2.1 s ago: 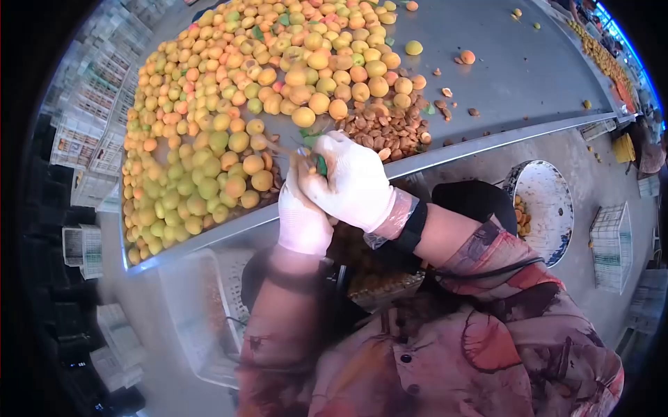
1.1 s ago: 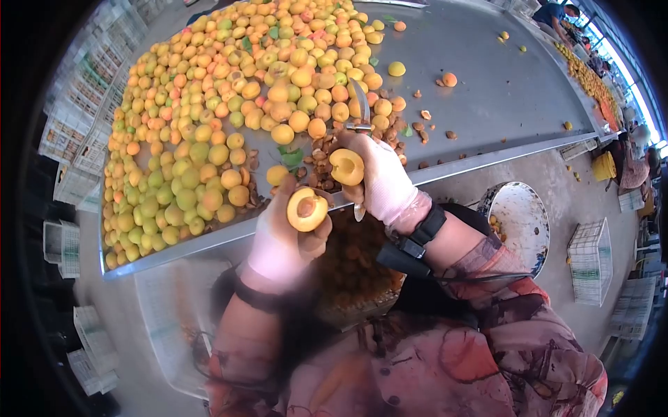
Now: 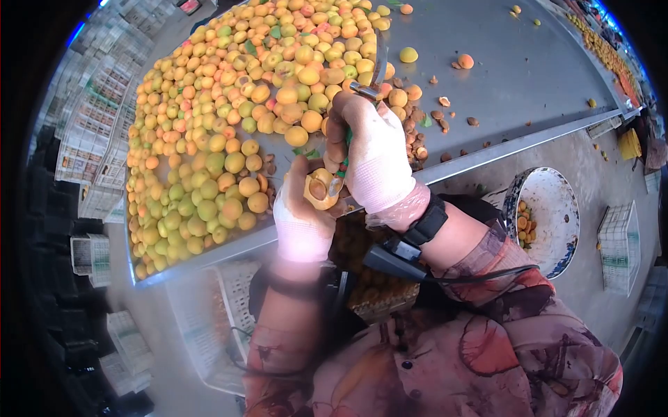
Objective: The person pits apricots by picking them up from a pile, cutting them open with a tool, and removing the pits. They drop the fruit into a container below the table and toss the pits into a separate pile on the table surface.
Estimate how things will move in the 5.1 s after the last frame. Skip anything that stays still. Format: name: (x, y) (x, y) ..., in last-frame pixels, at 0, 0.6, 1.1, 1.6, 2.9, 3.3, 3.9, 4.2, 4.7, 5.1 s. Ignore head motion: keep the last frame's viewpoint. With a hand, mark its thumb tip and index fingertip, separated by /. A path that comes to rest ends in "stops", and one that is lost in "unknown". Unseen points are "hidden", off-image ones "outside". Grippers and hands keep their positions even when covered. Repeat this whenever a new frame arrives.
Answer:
green-handled curved pitting knife: (364, 94) (391, 95) (392, 105) (396, 92) (367, 103) (385, 99) (363, 94) (343, 130) (334, 148) (333, 150)
yellow-orange apricot: (322, 189) (333, 176) (331, 169) (336, 169) (317, 161) (361, 222) hidden hidden hidden hidden
brownish orange apricot: (291, 114) (291, 114) (291, 114) (291, 114) (291, 114) (291, 114) (295, 105) (313, 137) (316, 154) (319, 159)
left hand: (337, 190)/(320, 165) (352, 172)/(327, 157) (340, 162)/(320, 150) (346, 161)/(334, 159) (281, 143)/(315, 141) (358, 193)/(357, 195) (300, 108)/(287, 99) (286, 135)/(307, 117) (306, 156)/(313, 135) (322, 159)/(313, 142)
right hand: (342, 110)/(332, 122) (373, 98)/(362, 119) (370, 105)/(372, 116) (379, 96)/(373, 108) (343, 109)/(339, 123) (367, 109)/(359, 110) (362, 111)/(364, 114) (347, 146)/(347, 137) (341, 167)/(346, 154) (338, 172)/(343, 168)

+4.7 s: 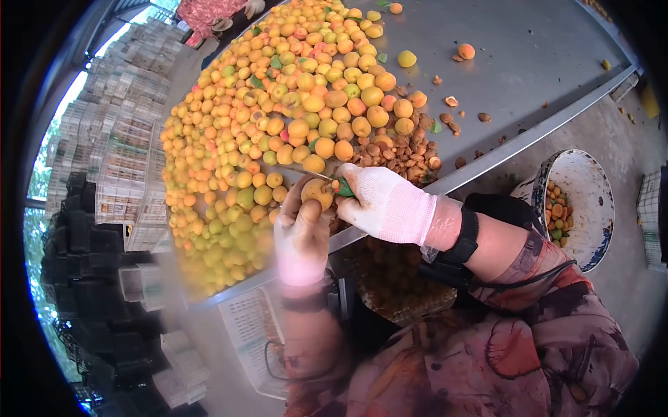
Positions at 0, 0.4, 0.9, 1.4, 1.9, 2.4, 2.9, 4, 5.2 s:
green-handled curved pitting knife: (334, 183) (335, 184) (336, 186) (340, 191) (333, 193) (332, 196) (330, 199) (321, 164) (349, 169)
brownish orange apricot: (316, 194) (320, 198) (303, 187) (312, 184) (310, 183) (308, 187) (305, 192) (315, 186) (360, 212)
left hand: (304, 201)/(315, 174) (318, 203)/(316, 180) (294, 197)/(294, 168) (320, 195)/(289, 165) (326, 193)/(308, 173) (304, 189)/(300, 174) (287, 189)/(309, 177) (327, 194)/(309, 180) (289, 194)/(322, 206)
right hand: (342, 201)/(347, 186) (341, 205)/(349, 198) (343, 205)/(341, 192) (351, 212)/(358, 194) (344, 212)/(351, 197) (343, 215)/(351, 202) (343, 217)/(351, 201) (314, 173)/(330, 176) (349, 192)/(352, 205)

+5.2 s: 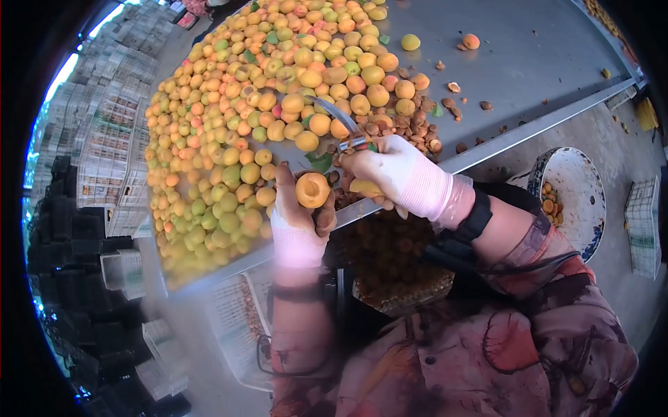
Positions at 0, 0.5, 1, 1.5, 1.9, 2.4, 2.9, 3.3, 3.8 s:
green-handled curved pitting knife: (354, 142) (355, 131) (393, 82) (399, 79) (396, 91) (396, 83) (389, 89) (382, 89) (386, 70)
brownish orange apricot: (365, 188) (357, 181) (347, 176) (367, 188) (364, 197) (363, 193) (363, 189) (353, 179) (341, 167)
left hand: (284, 168)/(320, 182) (348, 182)/(350, 172) (340, 189)/(339, 166) (338, 155)/(369, 162) (343, 165)/(356, 165) (337, 159)/(361, 172) (357, 162)/(353, 162) (384, 168)/(366, 152) (317, 149)/(337, 144)
right hand: (352, 166)/(355, 181) (348, 147)/(341, 164) (373, 101)/(356, 106) (380, 86)/(361, 91) (383, 101)/(364, 106) (360, 114)/(363, 102) (369, 105)/(364, 105) (362, 106)/(356, 108) (367, 81)/(356, 86)

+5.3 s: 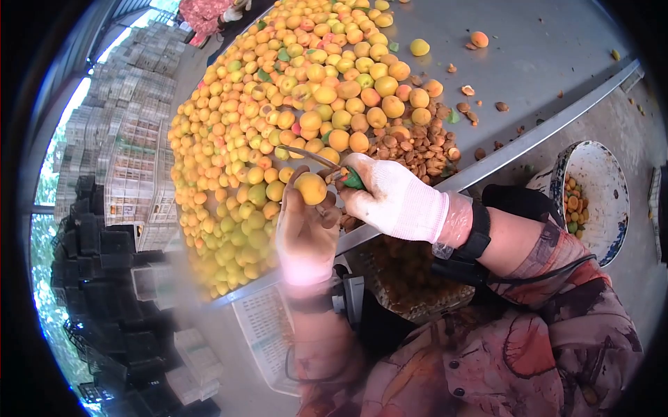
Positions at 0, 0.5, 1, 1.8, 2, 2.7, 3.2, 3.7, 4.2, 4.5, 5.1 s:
green-handled curved pitting knife: (342, 172) (340, 180) (345, 179) (343, 193) (347, 194) (340, 193) (333, 202) (331, 167) (334, 186) (338, 229) (348, 129)
yellow apricot: (310, 189) (322, 189) (323, 190) (315, 193) (314, 196) (312, 185) (288, 195) (318, 191) (323, 204) (326, 212) (331, 226)
left hand: (289, 193)/(306, 170) (303, 197)/(321, 172) (316, 194)/(316, 173) (311, 199)/(305, 169) (323, 200)/(296, 171) (315, 188)/(308, 170) (281, 193)/(281, 181) (333, 194)/(316, 174) (342, 192)/(334, 194) (332, 204)/(350, 198) (305, 198)/(338, 207)
right hand: (350, 194)/(349, 179) (350, 201)/(355, 180) (349, 198)/(356, 189) (354, 211)/(357, 189) (359, 213)/(362, 194) (349, 212)/(358, 193) (355, 217)/(360, 200) (324, 181)/(341, 179) (330, 196)/(349, 190) (337, 233)/(340, 218) (338, 157)/(332, 173)

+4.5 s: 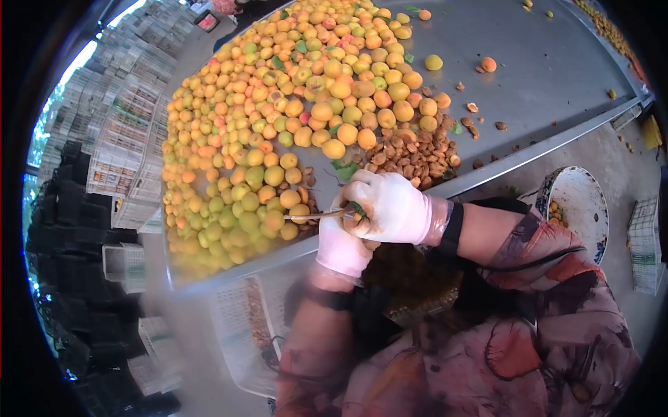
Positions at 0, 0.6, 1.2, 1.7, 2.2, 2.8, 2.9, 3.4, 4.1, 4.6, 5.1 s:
green-handled curved pitting knife: (349, 212) (386, 112) (409, 106) (421, 101) (420, 98) (386, 122) (388, 114) (402, 97) (395, 121) (415, 100) (390, 119)
yellow apricot: (342, 191) (345, 206) (367, 195) (371, 192) (370, 188) (373, 187) (373, 187) (376, 186) (376, 188) (377, 189) hidden
left hand: (342, 189)/(359, 186) (320, 177)/(352, 190) (327, 166)/(367, 177) (336, 165)/(373, 169) (394, 181)/(370, 165) (396, 183)/(366, 163) (399, 187)/(364, 162) (349, 162)/(372, 162) (395, 178)/(363, 156) (345, 165)/(372, 160) (346, 162)/(364, 157)
right hand: (348, 215)/(352, 201) (372, 135)/(361, 150) (382, 117)/(378, 130) (399, 101)/(403, 126) (397, 109)/(382, 116) (361, 132)/(370, 125) (359, 134)/(367, 126) (380, 103)/(375, 113) (370, 128)/(373, 115) (391, 105)/(392, 121) (368, 143)/(368, 119)

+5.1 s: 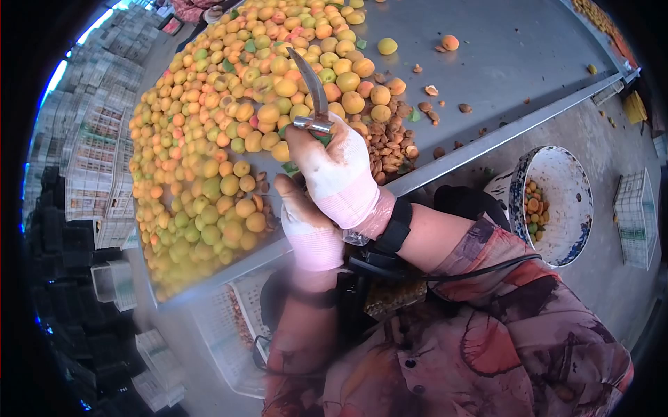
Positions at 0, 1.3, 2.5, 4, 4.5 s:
green-handled curved pitting knife: (315, 124) (307, 107) (292, 148) (319, 124) (308, 181)
golden yellow apricot: (281, 151) (281, 151) hidden (279, 143) (278, 180)
left hand: (280, 174)/(305, 162) (273, 180)/(302, 167) (288, 180)/(277, 162) (275, 140)/(278, 133) (249, 183)/(274, 166)
right hand: (293, 155)/(290, 128) (288, 120)/(288, 134) (287, 173)/(294, 167) (323, 145)/(335, 135) (319, 203)/(322, 179)

